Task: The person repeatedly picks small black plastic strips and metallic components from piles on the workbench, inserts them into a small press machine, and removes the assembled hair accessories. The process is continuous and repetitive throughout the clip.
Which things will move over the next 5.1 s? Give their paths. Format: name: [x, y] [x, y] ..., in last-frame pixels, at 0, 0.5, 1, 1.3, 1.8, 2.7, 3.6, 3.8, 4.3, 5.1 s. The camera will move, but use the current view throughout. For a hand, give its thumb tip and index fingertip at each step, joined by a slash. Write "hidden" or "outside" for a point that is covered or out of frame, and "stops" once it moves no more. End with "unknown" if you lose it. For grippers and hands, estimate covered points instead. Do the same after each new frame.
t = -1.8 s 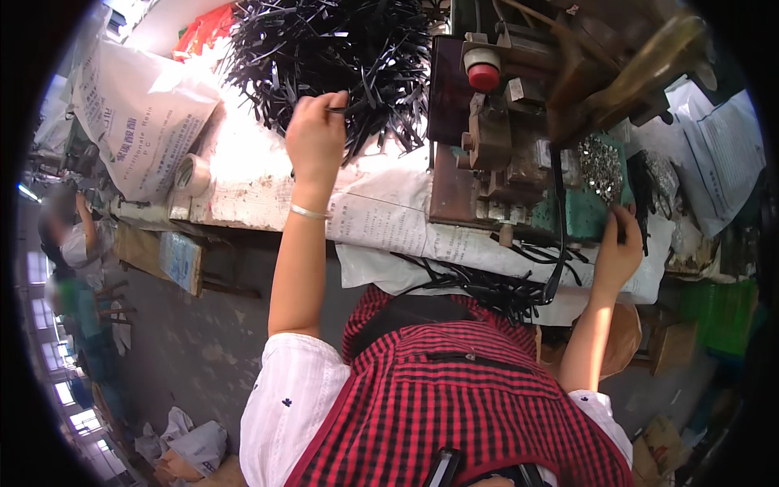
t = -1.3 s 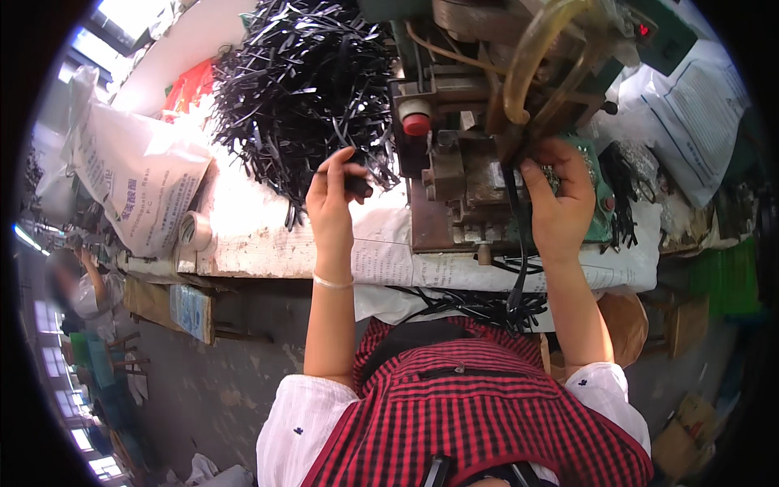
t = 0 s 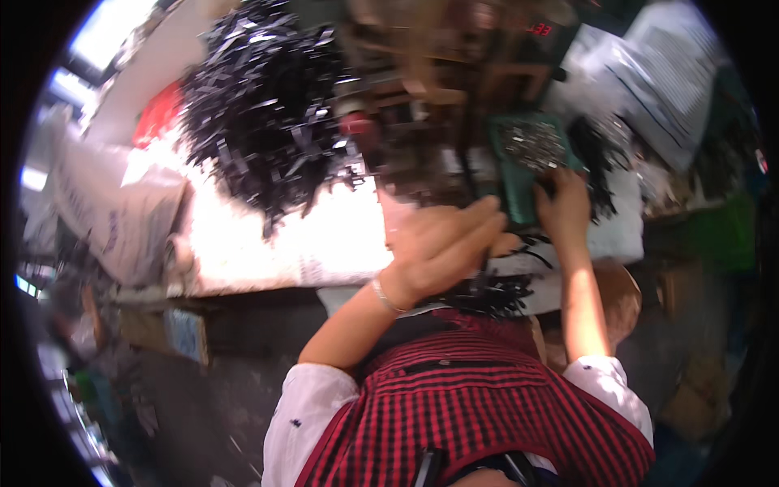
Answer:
black plastic strip: [475, 197] [485, 223] [485, 223] [485, 223] [485, 223] hidden hidden hidden hidden hidden
black plastic strip: hidden hidden [294, 203] [307, 184] [299, 171] [483, 224] [485, 220] [485, 220] [485, 220] hidden
black plastic strip: hidden hidden hidden hidden hidden hidden hidden hidden [304, 164] [487, 224]
left hand: [500, 242]/[499, 219] [280, 182]/[275, 170] [283, 166]/[274, 155] [288, 172]/[293, 158] [298, 163]/[301, 161] [483, 206]/[484, 208] [315, 184]/[314, 180] [264, 166]/[262, 167] [324, 159]/[318, 165] [492, 209]/[486, 208]
right hand: [544, 187]/[550, 181] [549, 186]/[550, 181] [550, 187]/[554, 183] [564, 195]/[564, 181] [484, 151]/[508, 118] [565, 179]/[561, 164] [537, 168]/[539, 161] [548, 166]/[546, 157] [533, 174]/[530, 159] [541, 153]/[549, 116]

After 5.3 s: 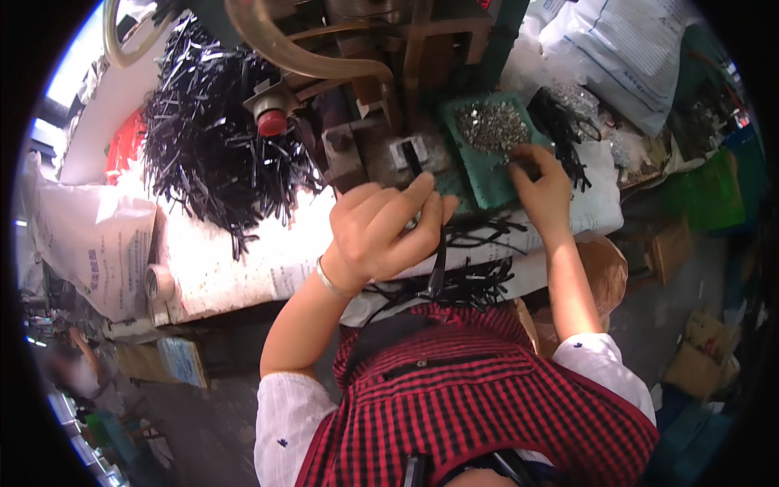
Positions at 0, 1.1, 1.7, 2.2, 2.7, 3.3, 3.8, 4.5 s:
black plastic strip: hidden hidden [256, 191] [221, 145] [215, 218] [431, 214] [432, 203] [435, 211]
left hand: [441, 194]/[429, 200] [257, 188]/[250, 185] [266, 180]/[264, 176] [262, 124]/[247, 113] [262, 166]/[247, 165] [443, 218]/[438, 211] [440, 230]/[440, 215] [247, 172]/[247, 179]
right hand: [512, 163]/[515, 147] [513, 149]/[510, 137] [441, 138]/[442, 121] [404, 140]/[417, 101] [415, 139]/[422, 110] [503, 123]/[513, 80] [501, 169]/[506, 164] [511, 152]/[509, 143]

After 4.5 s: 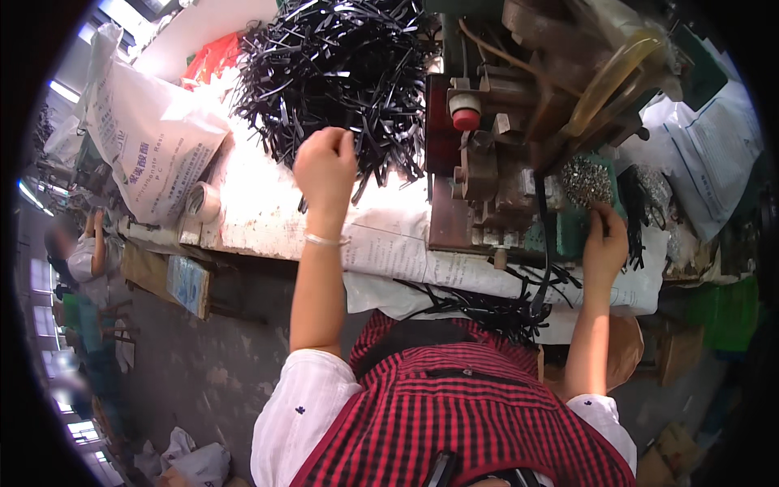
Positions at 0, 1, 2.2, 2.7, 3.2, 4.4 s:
black plastic strip: hidden [368, 155] [542, 251] [542, 251] [542, 251] hidden
left hand: [348, 135]/[345, 142] [365, 144]/[372, 148] [418, 298]/[448, 272] [321, 280]/[339, 262] [336, 111]/[329, 108] [439, 78]/[456, 71]
right hand: [593, 214]/[593, 205] [542, 178]/[566, 147] [583, 230]/[589, 229] [596, 224]/[600, 224] [583, 229]/[588, 227] [529, 176]/[564, 138]

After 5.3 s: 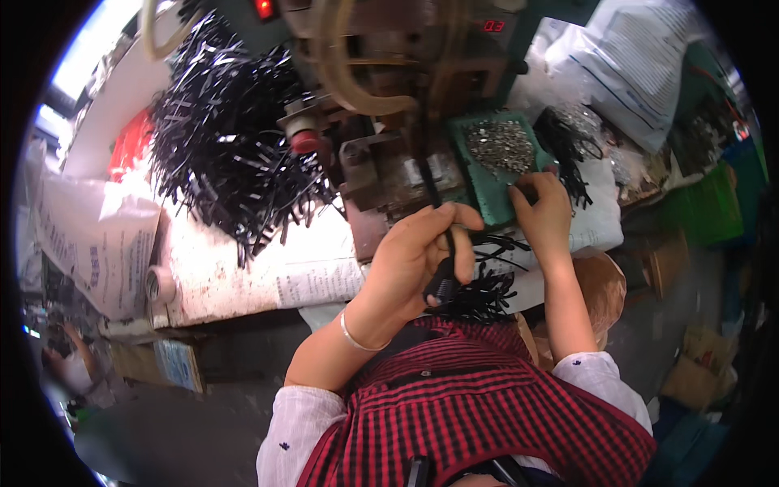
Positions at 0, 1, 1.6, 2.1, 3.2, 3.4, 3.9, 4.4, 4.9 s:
black plastic strip: hidden [233, 168] [276, 214] [224, 197] [455, 225] [455, 225] [455, 225] [455, 225] hidden
black plastic strip: hidden hidden hidden hidden hidden hidden hidden [268, 191] [231, 142]
left hand: [441, 201]/[476, 220] [257, 167]/[223, 150] [265, 190]/[267, 175] [279, 167]/[258, 153] [317, 235]/[310, 225] [274, 214]/[273, 201] [269, 175]/[265, 178] [285, 167]/[286, 167] [277, 126]/[262, 121]
right hand: [518, 191]/[523, 185] [518, 166]/[516, 156] [470, 156]/[469, 142] [423, 160]/[448, 114] [532, 184]/[535, 183] [520, 170]/[520, 165] [510, 165]/[508, 155] [459, 142]/[459, 133] [425, 164]/[444, 117]

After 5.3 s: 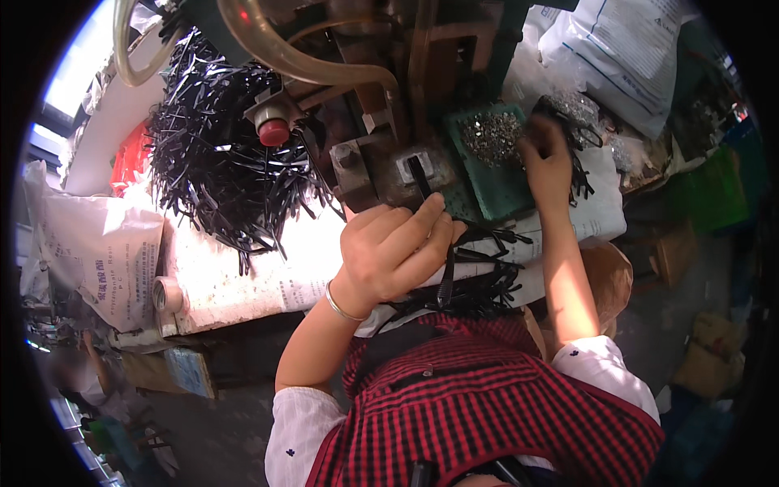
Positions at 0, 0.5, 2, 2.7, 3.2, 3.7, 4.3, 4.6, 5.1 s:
black plastic strip: hidden hidden [277, 243] [440, 230] [438, 226] [438, 226] [438, 226] [438, 226] hidden
black plastic strip: hidden hidden hidden hidden hidden hidden [253, 231] [263, 218] [436, 242]
left hand: [449, 226]/[445, 223] [431, 255]/[432, 235] [265, 221]/[267, 215] [442, 241]/[455, 221] [426, 282]/[429, 257] [252, 203]/[239, 205] [261, 224]/[260, 229] [278, 209]/[279, 206] [440, 236]/[438, 229]
right hand: [525, 143]/[532, 119] [501, 172]/[503, 164] [430, 158]/[441, 131] [536, 152]/[543, 127] [513, 176]/[517, 172] [510, 159]/[503, 146] [506, 180]/[503, 168] [428, 155]/[437, 130] [424, 192]/[430, 120]

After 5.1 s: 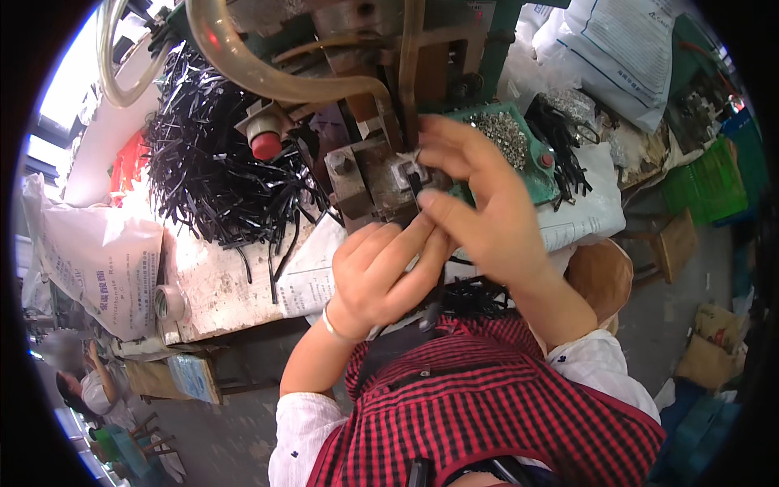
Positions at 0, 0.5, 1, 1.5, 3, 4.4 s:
black plastic strip: hidden hidden hidden [231, 249] [437, 234] [476, 212]
left hand: [440, 241]/[438, 235] [444, 229]/[439, 225] [283, 262]/[279, 258] [234, 259]/[227, 252] [434, 221]/[437, 215] [274, 213]/[270, 201]
right hand: [423, 198]/[427, 125] [500, 177]/[505, 171] [492, 172]/[494, 167] [508, 160]/[510, 157] [471, 141]/[465, 94] [491, 152]/[490, 143]

